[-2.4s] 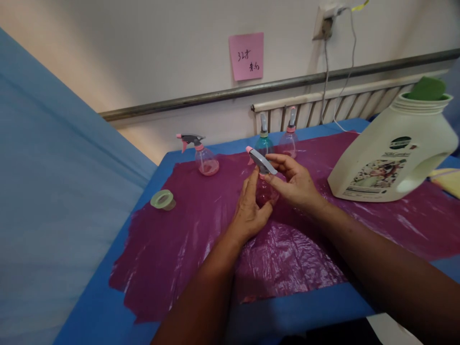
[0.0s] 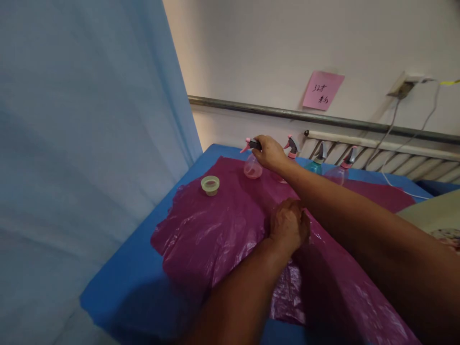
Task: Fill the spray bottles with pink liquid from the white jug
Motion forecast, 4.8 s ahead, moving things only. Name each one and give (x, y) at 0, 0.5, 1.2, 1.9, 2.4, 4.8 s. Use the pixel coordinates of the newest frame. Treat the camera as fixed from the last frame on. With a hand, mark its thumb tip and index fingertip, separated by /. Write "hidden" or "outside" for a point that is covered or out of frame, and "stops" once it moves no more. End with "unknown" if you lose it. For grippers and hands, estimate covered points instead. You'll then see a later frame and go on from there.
clear pink spray bottle body: (253, 167) (297, 182) (309, 208) (304, 211) (308, 209) (300, 209)
grey and pink spray head with tube: (253, 145) (307, 146) (333, 184) (330, 194) (341, 192) (236, 229)
left hand: (303, 215)/(308, 208) (308, 200)/(301, 192) (321, 221)/(311, 198) (323, 221)/(315, 196) (324, 223)/(314, 196) (319, 223)/(307, 193)
right hand: (255, 151)/(252, 143) (303, 153)/(304, 154) (324, 192)/(327, 180) (325, 203)/(337, 176) (333, 201)/(342, 176) outside

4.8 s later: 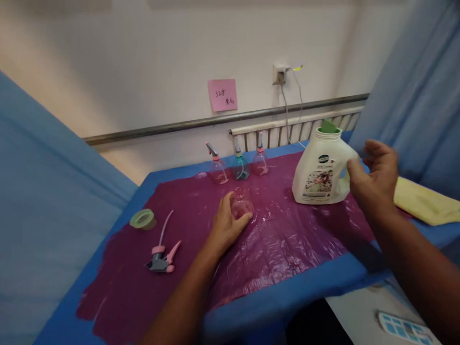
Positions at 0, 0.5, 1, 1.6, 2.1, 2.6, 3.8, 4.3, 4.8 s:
clear pink spray bottle body: (241, 206) (241, 205) (242, 206) (241, 205) (241, 204) (229, 201) (209, 183) (206, 185) (204, 190)
white jug with green spout: (323, 170) (326, 171) (310, 171) (291, 172) (287, 173) (289, 173) (278, 179) (275, 181) (273, 184)
left hand: (249, 214)/(235, 192) (249, 213)/(236, 191) (249, 215)/(236, 192) (250, 215)/(236, 192) (250, 214)/(234, 189) (237, 207)/(222, 187) (211, 198)/(210, 168) (200, 200)/(205, 169) (191, 206)/(201, 177)
right hand: (346, 165)/(364, 145) (343, 169)/(343, 169) unknown

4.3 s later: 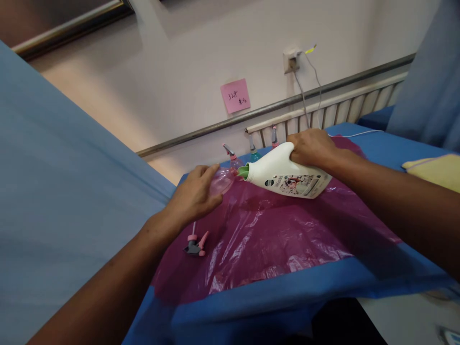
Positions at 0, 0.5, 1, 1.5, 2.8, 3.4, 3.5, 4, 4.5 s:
clear pink spray bottle body: (222, 181) (221, 186) (221, 187) stops
left hand: (218, 194)/(220, 167) (211, 200)/(218, 175) (209, 201)/(218, 175) (208, 204)/(219, 179) (207, 204)/(221, 180) (207, 202)/(222, 179) (207, 201)/(222, 179) (207, 199)/(222, 178) (207, 198)/(223, 178)
right hand: (289, 151)/(289, 149) (281, 155)/(283, 153) (281, 157)/(280, 154) (279, 159)/(278, 157) stops

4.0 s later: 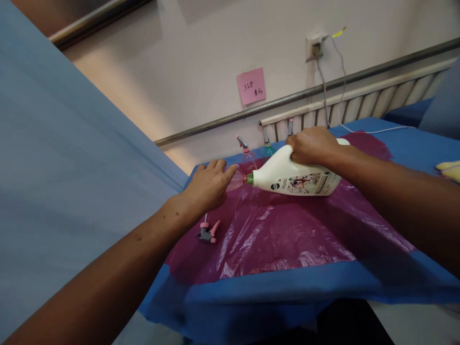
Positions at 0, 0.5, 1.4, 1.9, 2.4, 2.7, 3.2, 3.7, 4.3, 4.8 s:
clear pink spray bottle body: (234, 180) (235, 179) (237, 178) (239, 177) (242, 175) (245, 172) (244, 163) (251, 156) (265, 184) (268, 181)
white jug with green spout: (298, 173) (298, 173) (298, 173) (297, 173) (297, 172) (297, 171) (302, 168) (314, 161) (338, 155) (338, 151)
left hand: (220, 187)/(234, 168) (219, 186)/(236, 168) (222, 182)/(237, 169) (223, 179)/(239, 169) (231, 174)/(245, 168) (238, 171)/(251, 166) (228, 166)/(249, 151) (253, 171)/(246, 144) (273, 189)/(252, 177) (280, 185)/(261, 178)
right hand: (295, 152)/(291, 150) (295, 152)/(292, 150) (292, 153)/(291, 150) (292, 154)/(290, 150) (292, 153)/(290, 150) (295, 152)/(291, 149) (299, 146)/(300, 145) (329, 139)/(328, 138) (370, 139)/(368, 143) (375, 143)/(370, 121)

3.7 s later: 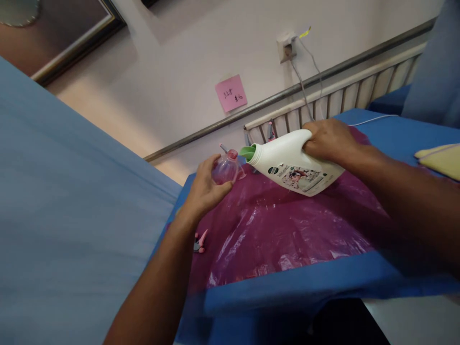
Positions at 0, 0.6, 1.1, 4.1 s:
clear pink spray bottle body: (225, 170) (247, 192) (249, 190) (253, 202)
white jug with green spout: (295, 164) (324, 150) (324, 146) (288, 172)
left hand: (231, 182)/(222, 156) (257, 196)/(237, 185) (262, 192)/(245, 185) (239, 204)/(225, 184)
right hand: (303, 142)/(304, 140) (343, 139)/(342, 142) (348, 142)/(341, 121) (252, 240)/(235, 239)

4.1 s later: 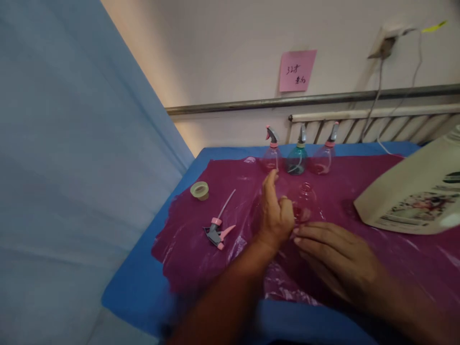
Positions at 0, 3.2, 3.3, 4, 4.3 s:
left hand: (285, 200)/(276, 171) (179, 201)/(173, 202) (179, 201)/(172, 202) (194, 226)/(191, 224) (184, 232)/(181, 228)

